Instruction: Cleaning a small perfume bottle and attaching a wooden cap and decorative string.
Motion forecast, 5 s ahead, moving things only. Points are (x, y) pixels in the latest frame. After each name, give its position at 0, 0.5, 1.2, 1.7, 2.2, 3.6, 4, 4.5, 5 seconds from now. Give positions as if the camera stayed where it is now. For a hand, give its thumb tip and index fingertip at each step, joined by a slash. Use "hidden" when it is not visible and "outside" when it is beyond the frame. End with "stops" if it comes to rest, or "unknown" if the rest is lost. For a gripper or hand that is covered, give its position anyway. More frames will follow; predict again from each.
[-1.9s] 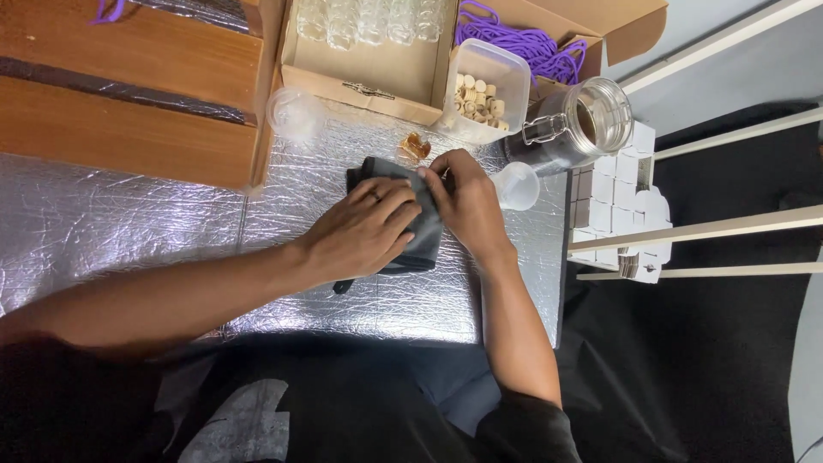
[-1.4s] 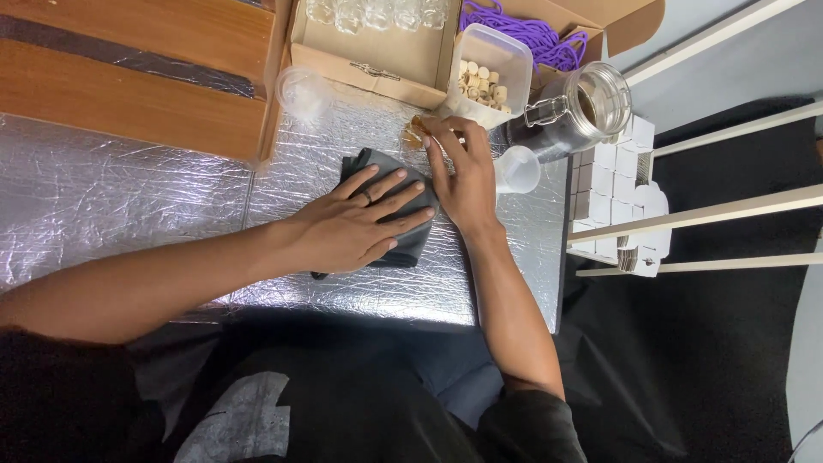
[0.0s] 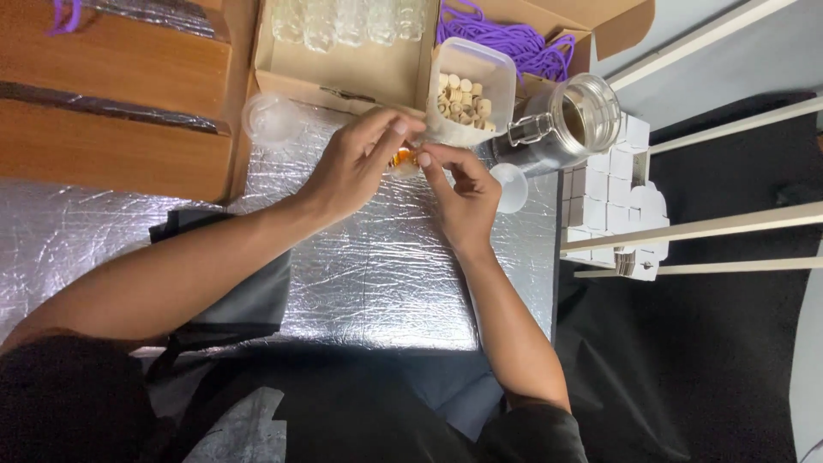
small amber perfume bottle: (404, 159) (400, 164) (408, 168) (400, 155) (407, 183) (414, 187) (406, 173) (402, 196) (399, 201)
left hand: (402, 127)/(425, 124) (390, 150)/(425, 140) (395, 159)/(426, 138) (388, 151)/(422, 125) (395, 178)/(433, 165) (406, 184)/(436, 169) (399, 169)/(427, 149) (394, 192)/(426, 183) (392, 198)/(421, 188)
right hand: (419, 156)/(425, 144) (411, 153)/(416, 141) (421, 159)/(425, 148) (454, 132)/(459, 102) (482, 138)/(471, 128) (481, 188)/(522, 179) (536, 148)/(548, 170) (521, 120)/(521, 123) (485, 103)/(493, 85)

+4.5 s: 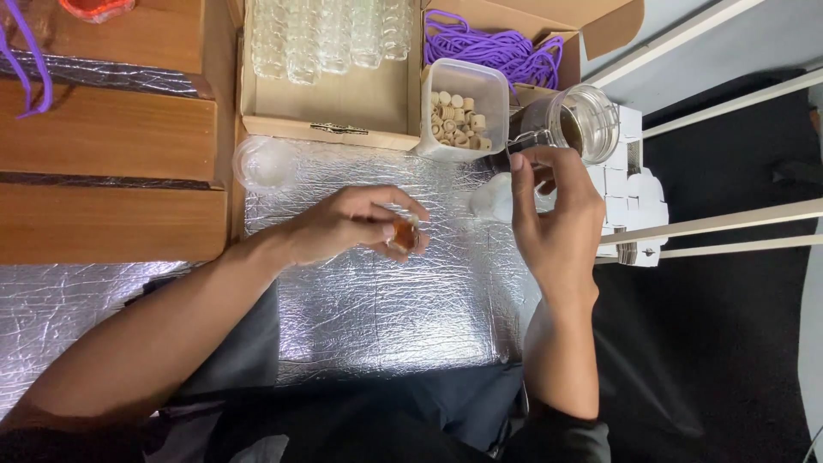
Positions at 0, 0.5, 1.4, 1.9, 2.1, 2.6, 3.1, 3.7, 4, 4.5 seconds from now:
small amber perfume bottle: (404, 235) (401, 240) (404, 232) (388, 206) (383, 190) (375, 176) (373, 176) (396, 242) (378, 180) (388, 204)
small wooden cap: hidden hidden (457, 156) (431, 193) (426, 197) (444, 184) (447, 192) stops
left hand: (396, 234)/(427, 219) (394, 239)/(423, 226) (396, 231)/(428, 213) (380, 209)/(409, 184) (373, 191)/(398, 162) (369, 180)/(390, 152) (365, 177)/(384, 148) (394, 242)/(421, 236) (371, 184)/(387, 155) (381, 207)/(403, 184)
right hand: (522, 155)/(522, 158) (478, 122)/(485, 104) (465, 171)/(460, 142) (433, 207)/(436, 183) (426, 210)/(429, 188) (443, 198)/(450, 179) (439, 202)/(451, 185) (438, 204)/(461, 193) (438, 202)/(462, 193) (441, 202)/(455, 180)

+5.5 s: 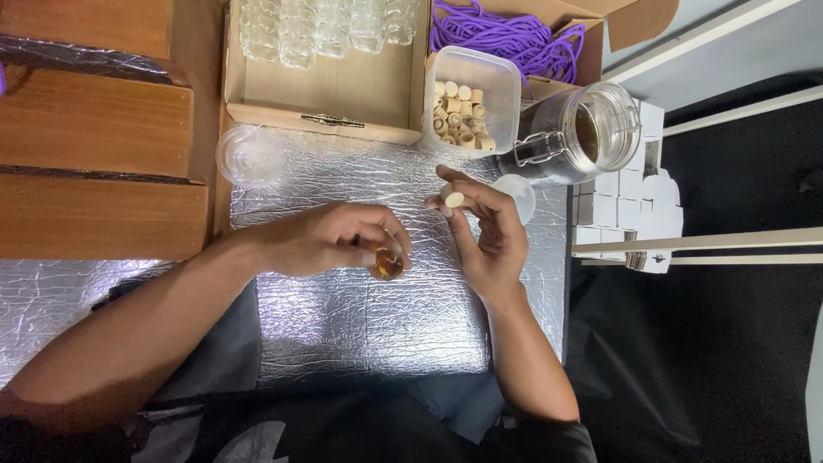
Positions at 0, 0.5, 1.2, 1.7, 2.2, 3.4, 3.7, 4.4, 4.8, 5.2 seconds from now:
small amber perfume bottle: (387, 262) (384, 274) (385, 208) (383, 207) (388, 223) (390, 261) (387, 274) (387, 211) (390, 224) (389, 234)
small wooden cap: (453, 197) (444, 201) (440, 207) (445, 204) (451, 202) (454, 212) (451, 204) (428, 197) (421, 195) (415, 190)
left hand: (384, 260)/(411, 253) (385, 275)/(412, 269) (374, 208)/(404, 184) (374, 207)/(403, 184) (379, 223)/(407, 203) (388, 256)/(417, 246) (385, 272)/(413, 265) (373, 209)/(402, 183) (382, 221)/(412, 203) (385, 235)/(414, 220)
right hand: (448, 204)/(456, 182) (442, 209)/(454, 193) (440, 211)/(452, 196) (445, 216)/(450, 193) (439, 220)/(459, 184) (439, 220)/(458, 194) (450, 215)/(453, 186) (428, 207)/(424, 186) (416, 207)/(418, 183) (407, 205)/(421, 169)

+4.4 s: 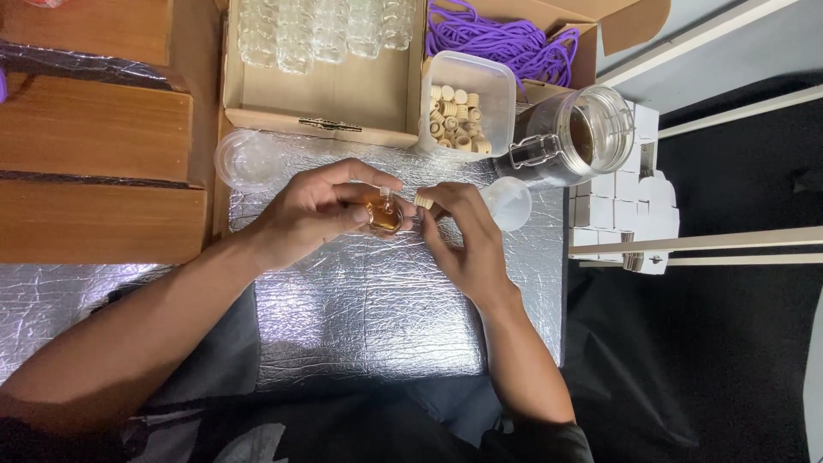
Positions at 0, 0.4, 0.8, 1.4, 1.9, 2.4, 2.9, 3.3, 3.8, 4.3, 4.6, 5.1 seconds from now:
small amber perfume bottle: (383, 215) (386, 228) (386, 237) (380, 212) (379, 210) (385, 263) (381, 264) (382, 275) (382, 285) (385, 275) (388, 286) (386, 295)
length of purple cord: hidden hidden hidden hidden hidden hidden hidden hidden (468, 69) (450, 150) (435, 149) (406, 232)
left hand: (369, 213)/(398, 187) (379, 225)/(408, 207) (381, 238)/(410, 223) (372, 211)/(400, 188) (373, 211)/(400, 186) (373, 265)/(400, 245) (369, 267)/(398, 249) (370, 272)/(401, 258) (379, 277)/(411, 265) (384, 272)/(415, 255) (384, 277)/(411, 268) (380, 287)/(411, 278)
right hand: (424, 210)/(420, 190) (412, 210)/(414, 187) (403, 209)/(417, 173) (435, 199)/(434, 175) (488, 206)/(475, 190) (547, 45)/(543, 39) (475, 29)/(471, 15) (474, 4)/(504, 8) (484, 132)/(482, 128) (431, 246)/(429, 242) (431, 251)/(432, 247) (419, 297)/(410, 296)

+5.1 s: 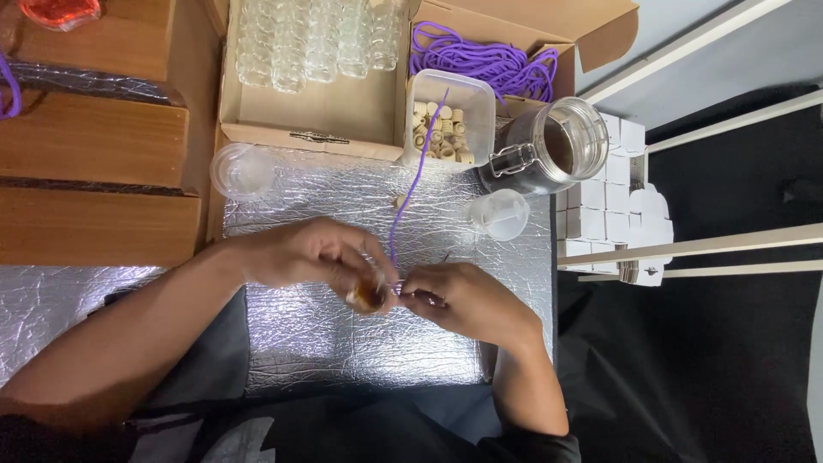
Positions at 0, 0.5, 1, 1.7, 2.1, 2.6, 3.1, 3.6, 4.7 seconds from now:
small amber perfume bottle: (368, 295) (368, 279) (371, 238) (369, 235) (366, 230) (371, 261) (347, 192) (343, 188) (342, 187)
length of purple cord: (393, 238) (388, 286) (404, 309) stops
left hand: (362, 286)/(394, 278) (361, 271)/(392, 262) (363, 234)/(396, 212) (365, 231)/(394, 213) (359, 225)/(390, 204) (363, 257)/(397, 240) (336, 182)/(356, 160) (340, 182)/(349, 174) (332, 195)/(355, 180)
right hand: (403, 299)/(395, 298) (403, 249)/(407, 242) (385, 291)/(388, 281) (379, 272)/(382, 273) (387, 256)/(395, 263) (408, 219)/(412, 204) (406, 216)/(413, 202) (403, 218)/(410, 202) (396, 216)/(399, 198)

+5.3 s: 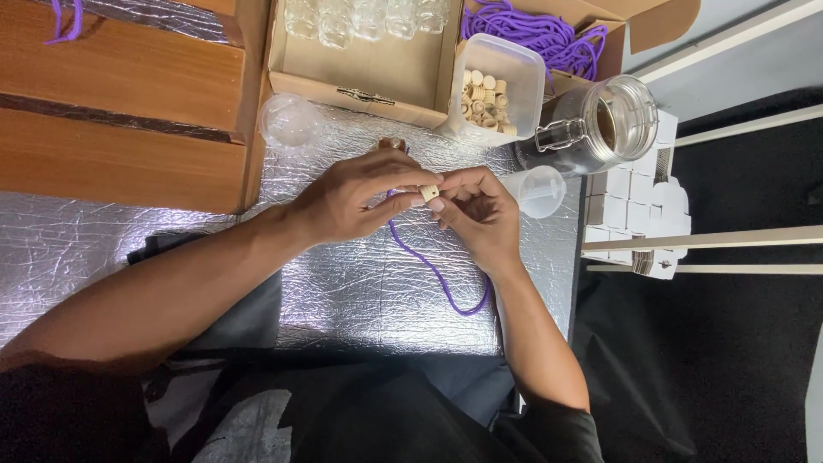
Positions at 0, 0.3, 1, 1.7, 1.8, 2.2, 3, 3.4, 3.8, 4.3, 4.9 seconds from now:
small wooden cap: (430, 193) (416, 169) (415, 165) (418, 174) (420, 177) (419, 184) (420, 194) (420, 195) (419, 202) (416, 199) (417, 194)
length of purple cord: (436, 271) (436, 271) (415, 272) (410, 274) (407, 278) (403, 279) (401, 285) (404, 287) (406, 287) stops
left hand: (414, 198)/(436, 179) (409, 183)/(416, 159) (412, 177)/(426, 154) (415, 189)/(427, 165) (416, 192)/(427, 166) (419, 200)/(428, 173) (420, 213)/(428, 185) (423, 213)/(431, 185) (423, 219)/(420, 197) (422, 216)/(420, 199) (421, 209)/(421, 191)
right hand: (434, 202)/(439, 181) (415, 202)/(410, 180) (421, 187)/(428, 166) (448, 185)/(449, 188) (448, 191)/(450, 195) (449, 205)/(448, 207) (435, 204)/(434, 207) (427, 198)/(426, 196) (421, 200)/(419, 197) (425, 195)/(417, 190) (429, 193)/(422, 185)

